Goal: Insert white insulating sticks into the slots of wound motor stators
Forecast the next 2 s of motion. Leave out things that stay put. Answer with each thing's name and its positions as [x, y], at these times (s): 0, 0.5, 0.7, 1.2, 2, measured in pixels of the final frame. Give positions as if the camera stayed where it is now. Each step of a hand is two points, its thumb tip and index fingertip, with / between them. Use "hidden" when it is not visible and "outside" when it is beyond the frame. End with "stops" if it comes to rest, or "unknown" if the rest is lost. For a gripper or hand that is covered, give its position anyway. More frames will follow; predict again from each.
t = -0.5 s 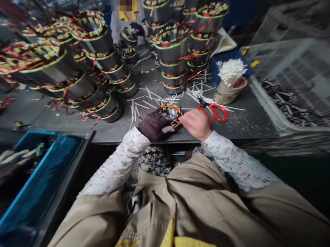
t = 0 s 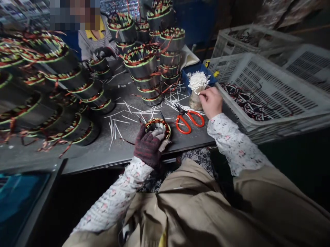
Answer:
white insulating stick: hidden [197, 115] [177, 137] [187, 135] [170, 138]
left hand: [167, 141]/[165, 136] [171, 142]/[166, 130] [170, 142]/[164, 126] [171, 141]/[163, 125] [166, 136]/[166, 134]
right hand: [201, 97]/[199, 95] [201, 124]/[194, 122] [190, 157]/[184, 159] [193, 152]/[188, 153] [170, 137]/[172, 142]

